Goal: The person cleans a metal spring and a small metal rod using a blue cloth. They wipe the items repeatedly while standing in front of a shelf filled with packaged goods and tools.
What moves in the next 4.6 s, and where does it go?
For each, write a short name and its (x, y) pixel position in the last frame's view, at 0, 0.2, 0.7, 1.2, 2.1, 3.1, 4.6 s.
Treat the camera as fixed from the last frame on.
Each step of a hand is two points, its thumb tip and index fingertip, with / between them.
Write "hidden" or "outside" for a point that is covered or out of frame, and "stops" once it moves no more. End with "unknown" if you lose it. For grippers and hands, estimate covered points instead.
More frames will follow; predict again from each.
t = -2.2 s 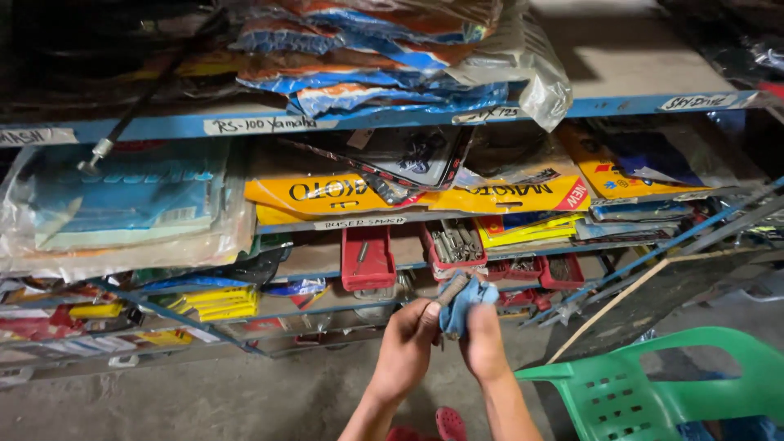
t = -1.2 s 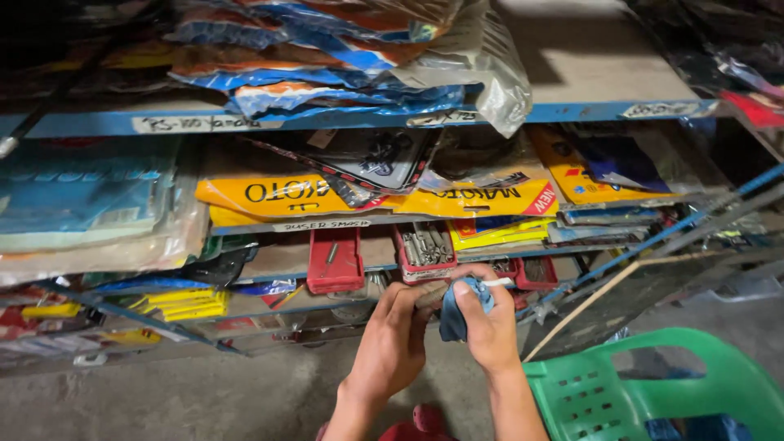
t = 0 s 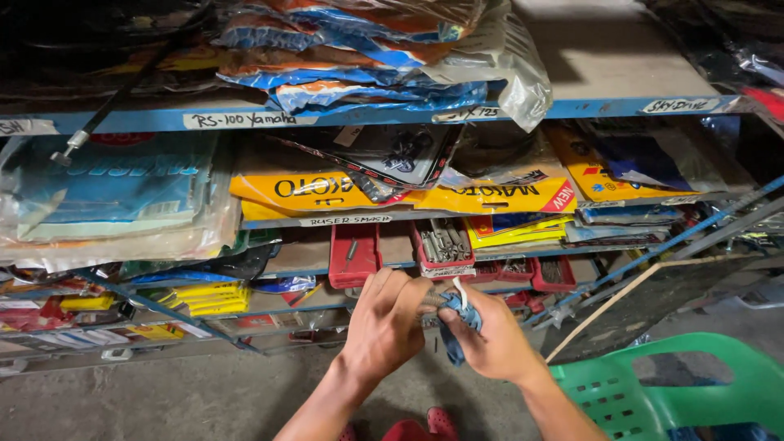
blue cloth: (459, 322) (463, 323) (474, 328) (505, 313) (462, 305) (465, 311) (470, 309)
metal spring with rod-like end: (435, 299) (440, 303) (447, 312) (453, 312) (433, 299) (438, 310) (438, 312)
left hand: (417, 314)/(432, 285) (427, 310)/(437, 289) (434, 316)/(446, 300) (434, 321)/(444, 302) (435, 308)/(437, 287) (439, 327)/(443, 304) (451, 327)/(435, 303)
right hand: (443, 316)/(438, 309) (451, 318)/(450, 312) (457, 324)/(457, 320) (500, 300)/(482, 295) (479, 292)/(463, 330) (455, 314)/(459, 331) (464, 306)/(456, 312)

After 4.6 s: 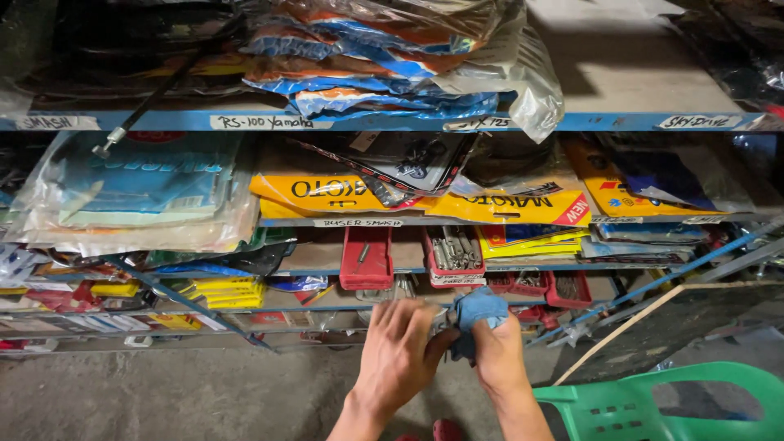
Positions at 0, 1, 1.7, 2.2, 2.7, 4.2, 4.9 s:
metal spring with rod-like end: (442, 318) (451, 314) (451, 317) (453, 316) (454, 313) (471, 297) (453, 297)
left hand: (454, 333)/(438, 309) (444, 315)/(443, 330) (453, 325)/(449, 324) (455, 329)/(447, 333) (441, 312)/(442, 337) (439, 329)/(453, 309) (442, 319)/(437, 327)
right hand: (469, 314)/(461, 320) (469, 315)/(465, 323) (469, 313)/(466, 313) (475, 326)/(473, 337) (466, 314)/(455, 313) (474, 330)/(463, 337) (466, 329)/(462, 341)

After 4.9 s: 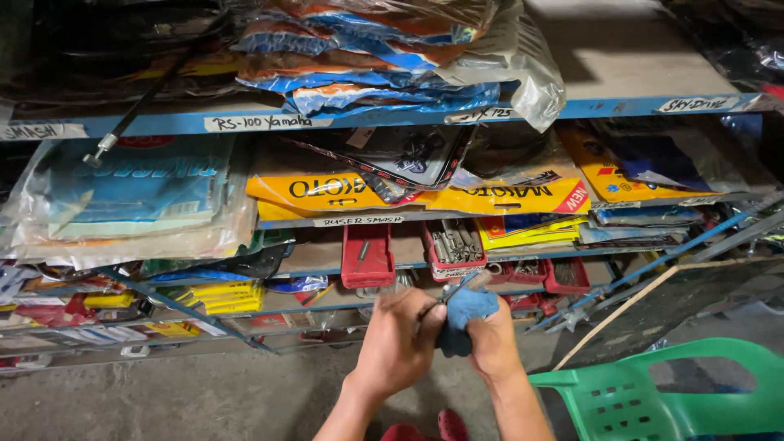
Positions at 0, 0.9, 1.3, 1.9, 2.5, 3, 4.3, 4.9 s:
blue cloth: (466, 314) (474, 323) (464, 311) (437, 312) (376, 280) (401, 274) (471, 275) (473, 276)
metal spring with rod-like end: (452, 292) (461, 303) (437, 306) (420, 291) (362, 259) hidden (360, 262) (360, 262)
left hand: (441, 314)/(436, 322) (442, 318)/(452, 334) (435, 316)/(428, 331) (403, 311)/(400, 322) (368, 267)/(358, 281) (393, 263)/(387, 261) (431, 245)/(418, 236) (456, 254)/(453, 234)
right hand: (465, 323)/(461, 336) (467, 334)/(458, 302) (464, 307)/(457, 313) (447, 309)/(441, 314) (372, 279)/(370, 262) (399, 276)/(396, 254) (471, 258)/(484, 250) (476, 268)/(479, 253)

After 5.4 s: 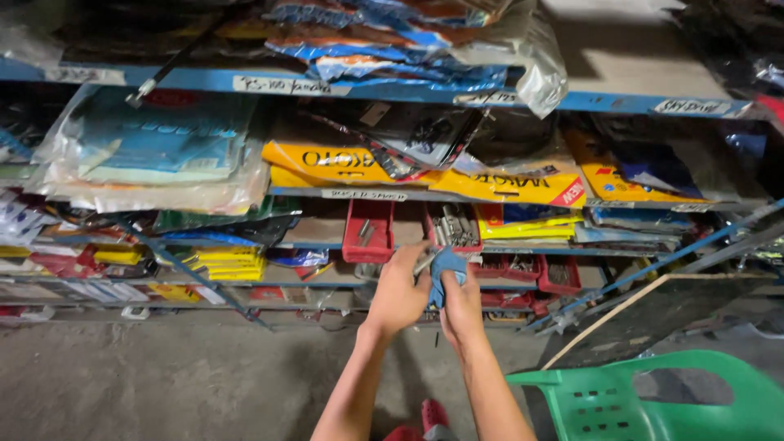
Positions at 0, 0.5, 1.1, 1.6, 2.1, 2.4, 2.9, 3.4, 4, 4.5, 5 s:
blue cloth: (446, 271) (430, 275) (435, 268) (416, 284) (419, 319) (438, 302) (464, 275) (480, 283) (460, 275) (464, 295) (458, 307)
metal coil spring: (425, 261) (406, 276) (407, 265) (393, 294) (400, 315) (425, 290) (444, 284) (460, 280) (447, 280) (445, 296) (435, 300)
left hand: (427, 272)/(435, 244) (416, 278)/(427, 258) (415, 277)/(417, 259) (391, 310)/(396, 285) (401, 330)/(397, 343) (416, 308)/(420, 320) (448, 298)/(449, 291) (459, 289)/(469, 304) (449, 288)/(451, 277) (441, 302)/(445, 284) (426, 295)/(430, 319)
right hand: (440, 271)/(443, 261) (424, 271)/(427, 254) (431, 263)/(433, 248) (409, 285)/(404, 274) (420, 317)/(410, 308) (441, 305)/(446, 262) (455, 266)/(451, 253) (472, 275)/(464, 260) (459, 259)/(452, 266) (465, 274)/(454, 280) (444, 303)/(449, 285)

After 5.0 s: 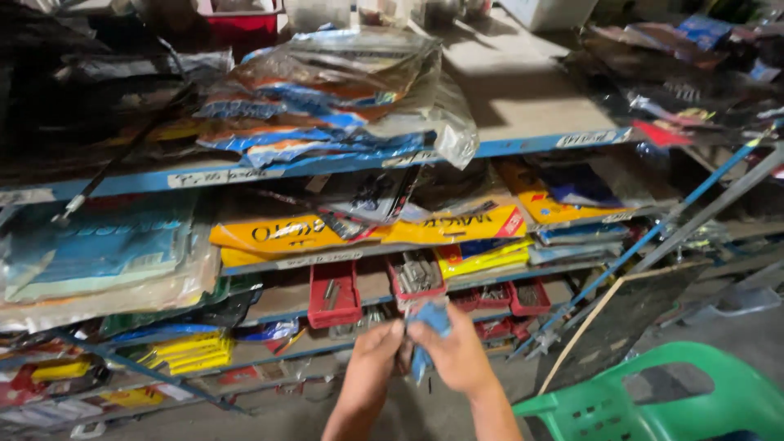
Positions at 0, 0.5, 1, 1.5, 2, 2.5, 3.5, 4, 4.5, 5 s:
blue cloth: (428, 333) (432, 380) (434, 370) (429, 384) (444, 371) (441, 384) (439, 363) (424, 358) (438, 354) (432, 343)
metal coil spring: (405, 331) (404, 381) (406, 375) (405, 374) (420, 376) (415, 378) (411, 362) (395, 353) (413, 349) (405, 341)
left hand: (397, 328)/(405, 351) (414, 415)/(408, 410) (411, 380)/(405, 368) (405, 393)/(404, 405) (424, 389)/(413, 383) (407, 389)/(411, 409) (409, 373)/(403, 363) (380, 347)/(388, 373) (401, 353)/(407, 368) (408, 356)/(405, 351)
right hand: (414, 332)/(416, 313) (411, 395)/(412, 378) (426, 362)/(428, 373) (405, 394)/(414, 372) (436, 366)/(433, 367) (427, 384)/(425, 375) (431, 341)/(426, 357) (409, 351)/(410, 347) (431, 348)/(426, 338) (430, 334)/(419, 324)

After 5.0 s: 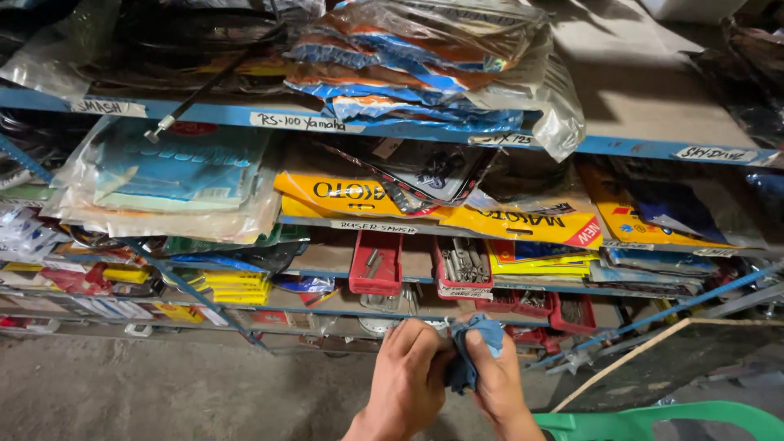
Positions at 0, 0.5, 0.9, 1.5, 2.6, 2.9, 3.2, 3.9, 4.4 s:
blue cloth: (472, 347) (458, 355) (461, 354) (456, 331) (476, 339) (479, 351) (464, 337) (456, 345) (487, 341)
metal coil spring: (446, 339) (437, 344) (447, 329) (439, 318) (452, 336) (457, 337) (449, 321) (436, 327) (463, 330)
left hand: (449, 358)/(448, 353) (433, 354)/(425, 377) (429, 343)/(429, 359) (433, 335)/(429, 347) (451, 347)/(448, 347) (451, 341)/(460, 367) (436, 333)/(434, 338) (427, 325)/(426, 346) (473, 351)/(471, 340)
right hand: (472, 337)/(461, 323) (448, 349)/(448, 335) (458, 343)/(449, 317) (455, 330)/(447, 322) (472, 336)/(466, 335) (471, 346)/(468, 333) (461, 347)/(460, 295) (447, 339)/(452, 330) (489, 323)/(476, 324)

